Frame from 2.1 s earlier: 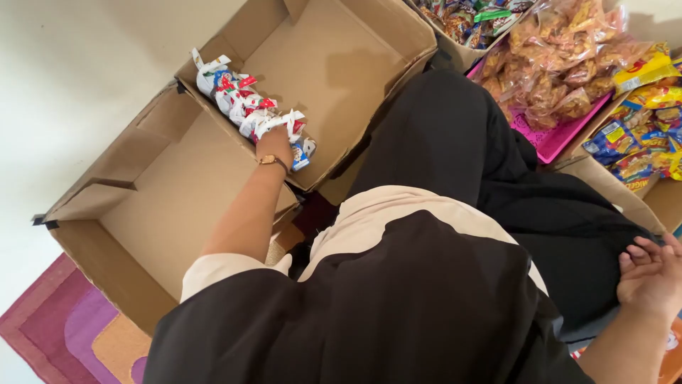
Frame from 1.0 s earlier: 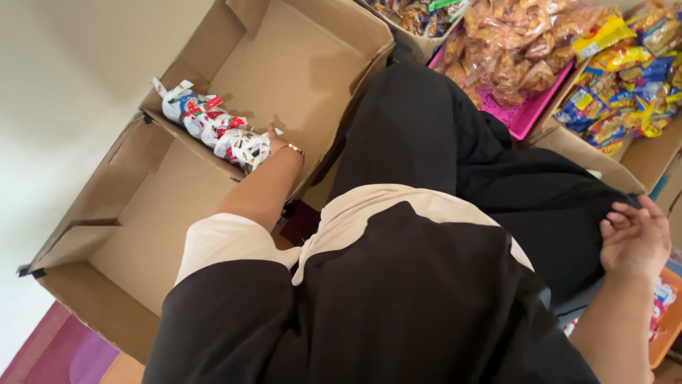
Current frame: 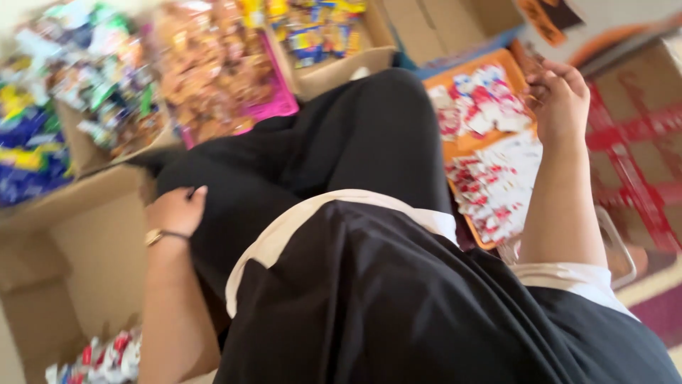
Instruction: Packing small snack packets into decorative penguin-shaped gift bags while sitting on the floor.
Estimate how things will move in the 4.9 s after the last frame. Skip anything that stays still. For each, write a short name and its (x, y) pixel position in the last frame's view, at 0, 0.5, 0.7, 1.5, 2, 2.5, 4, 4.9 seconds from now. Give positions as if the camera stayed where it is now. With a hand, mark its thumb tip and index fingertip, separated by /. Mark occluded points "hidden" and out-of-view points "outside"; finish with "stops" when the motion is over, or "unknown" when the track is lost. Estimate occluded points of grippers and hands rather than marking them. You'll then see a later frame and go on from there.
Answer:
white and grey penguin gift bag: hidden (542, 181) (556, 170) (568, 140) (489, 71) (361, 120) (307, 187) (302, 191)
left hand: (202, 188)/(195, 199) (219, 185)/(195, 208) (217, 185)/(190, 206) (220, 184)/(197, 209) (255, 172)/(230, 159) (310, 151)/(319, 139) (301, 158)/(305, 141) (290, 179)/(307, 165)
right hand: (547, 76)/(546, 68) (554, 154)/(554, 145) (544, 185)/(567, 173) (569, 146)/(571, 138) (498, 75)/(497, 77) (378, 118)/(382, 132) (335, 180)/(317, 172) (308, 229)/(306, 212)

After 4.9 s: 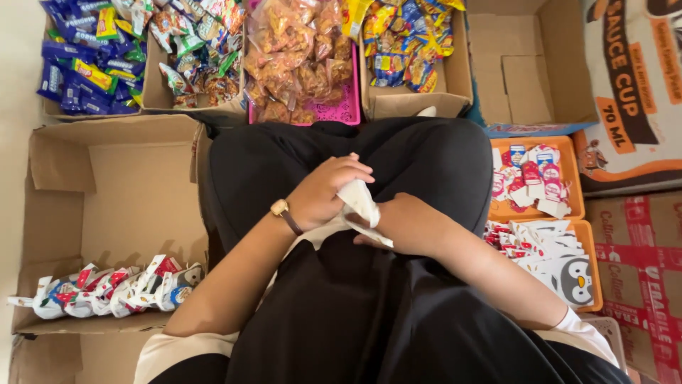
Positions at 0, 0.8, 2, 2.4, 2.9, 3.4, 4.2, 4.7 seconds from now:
white and grey penguin gift bag: (360, 205) (280, 142) (285, 146) (280, 138) (279, 149) (268, 180) (260, 193) (266, 206)
clear packet of orange crackers: hidden hidden (334, 87) (325, 68) (317, 109) (291, 170) (252, 200) hidden
left hand: (349, 189)/(371, 182) (272, 118)/(274, 99) (287, 137)/(288, 111) (292, 129)/(293, 119) (288, 135)/(284, 127) (260, 156)/(271, 139) (259, 178)/(274, 160) (250, 181)/(270, 164)
right hand: (355, 242)/(355, 224) (335, 98)/(327, 87) (345, 83)/(343, 80) (339, 56)/(340, 56) (325, 122)/(322, 102) (306, 180)/(297, 151) (274, 209)/(248, 202) (279, 210)/(259, 211)

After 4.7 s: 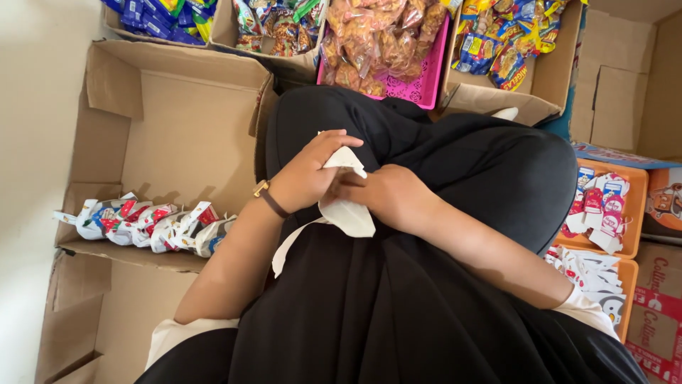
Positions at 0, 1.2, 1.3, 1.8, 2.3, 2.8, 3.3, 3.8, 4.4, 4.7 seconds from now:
white and grey penguin gift bag: (345, 190) (346, 177) (347, 163) (351, 109) (348, 106) (348, 114) (343, 142) (333, 164) (327, 165) (322, 161)
white, green and orange Pilus snack packet: hidden hidden hidden hidden (291, 24) (294, 25) (320, 132) (315, 151) hidden hidden
left hand: (333, 160)/(358, 146) (333, 137)/(352, 128) (353, 142)/(349, 99) (296, 52)/(297, 52) (313, 19)/(306, 51) (287, 33)/(264, 11) (317, 148)/(303, 101) (320, 159)/(298, 110) (329, 152)/(329, 138) (330, 155)/(324, 112)
right hand: (359, 197)/(338, 194) (358, 181)/(343, 174) (355, 174)/(334, 165) (357, 133)/(340, 112) (354, 126)/(338, 105) (357, 132)/(341, 112) (345, 160)/(336, 151) (352, 179)/(332, 172) stops

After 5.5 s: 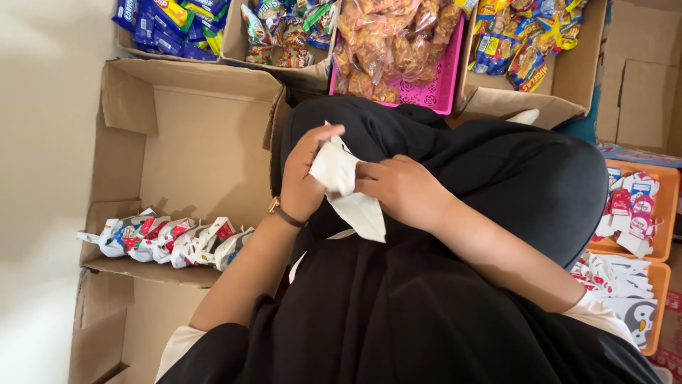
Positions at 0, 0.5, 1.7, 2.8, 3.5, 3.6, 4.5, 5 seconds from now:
white and grey penguin gift bag: (341, 179) (359, 145) (335, 105) (355, 175) (352, 190) (351, 181) (368, 193) (388, 194)
clear packet of orange crackers: hidden (362, 158) (337, 108) hidden hidden hidden (380, 192) (401, 197)
white, green and orange Pilus snack packet: hidden (349, 144) (329, 121) (341, 168) hidden hidden hidden hidden
blue cookie packet: hidden hidden (191, 41) (288, 173) (343, 186) (351, 188) (358, 183) (388, 193)
left hand: (325, 148)/(343, 128) (275, 90)/(269, 70) (219, 55)/(199, 42) (272, 180)/(279, 171) (339, 193)/(348, 165) (334, 195)/(357, 173) (363, 218)/(361, 174) (391, 221)/(377, 176)
right hand: (371, 188)/(357, 192) (394, 168)/(361, 157) (366, 116)/(336, 109) (379, 194)/(354, 179) (372, 195)/(352, 195) (380, 195)/(362, 188) (420, 185)/(416, 191) (420, 182)/(424, 115)

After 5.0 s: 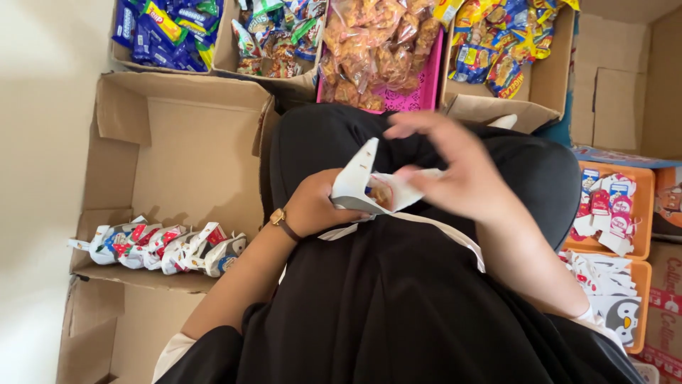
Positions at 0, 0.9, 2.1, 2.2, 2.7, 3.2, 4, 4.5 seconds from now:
white and grey penguin gift bag: (368, 192) (356, 181) (353, 198) (353, 197) (356, 192) (361, 202) (371, 203) (381, 205)
clear packet of orange crackers: (380, 194) hidden hidden hidden hidden hidden (395, 205) (401, 202)
left hand: (373, 219)/(360, 177) (368, 188)/(352, 176) (354, 181)/(340, 158) (348, 177)/(340, 156) (368, 200)/(346, 157) (370, 216)/(355, 177) (377, 226)/(369, 200) (383, 227)/(373, 194)
right hand: (395, 177)/(395, 114) (364, 158)/(362, 158) (361, 172)/(361, 162) (360, 171)/(363, 164) (389, 144)/(385, 142) (421, 138)/(445, 114) (383, 173)/(381, 167) (467, 142)/(471, 134)

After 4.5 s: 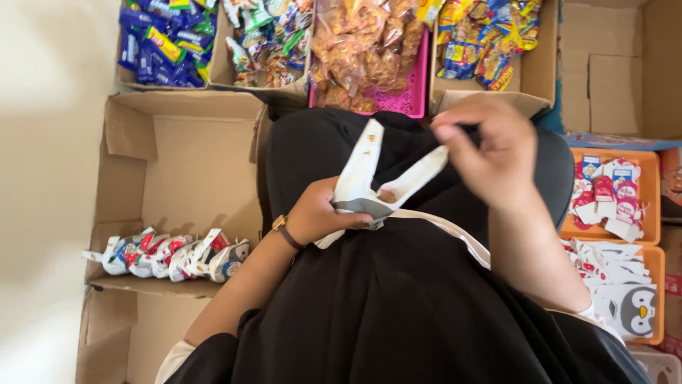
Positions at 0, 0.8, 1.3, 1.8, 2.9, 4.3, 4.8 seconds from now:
white and grey penguin gift bag: (369, 199) (422, 193) (449, 187) (458, 190) (455, 192) (453, 193) (441, 192)
clear packet of orange crackers: (388, 195) hidden hidden hidden hidden (471, 190) (458, 193)
blue cookie packet: hidden hidden (439, 181) (449, 185) (448, 190) (447, 191) (440, 195)
small paper gift tag: hidden hidden hidden hidden (563, 206) (671, 176) (613, 162)
left hand: (371, 221)/(362, 190) (425, 211)/(422, 192) (449, 205)/(444, 187) (459, 209)/(453, 190) (457, 211)/(450, 195) (460, 213)/(451, 189) (449, 216)/(424, 183)
right hand: (436, 129)/(439, 121) outside (559, 217)/(561, 218) (559, 214)/(552, 221) (550, 207)/(552, 211) (680, 176)/outside (636, 160)/(652, 134)

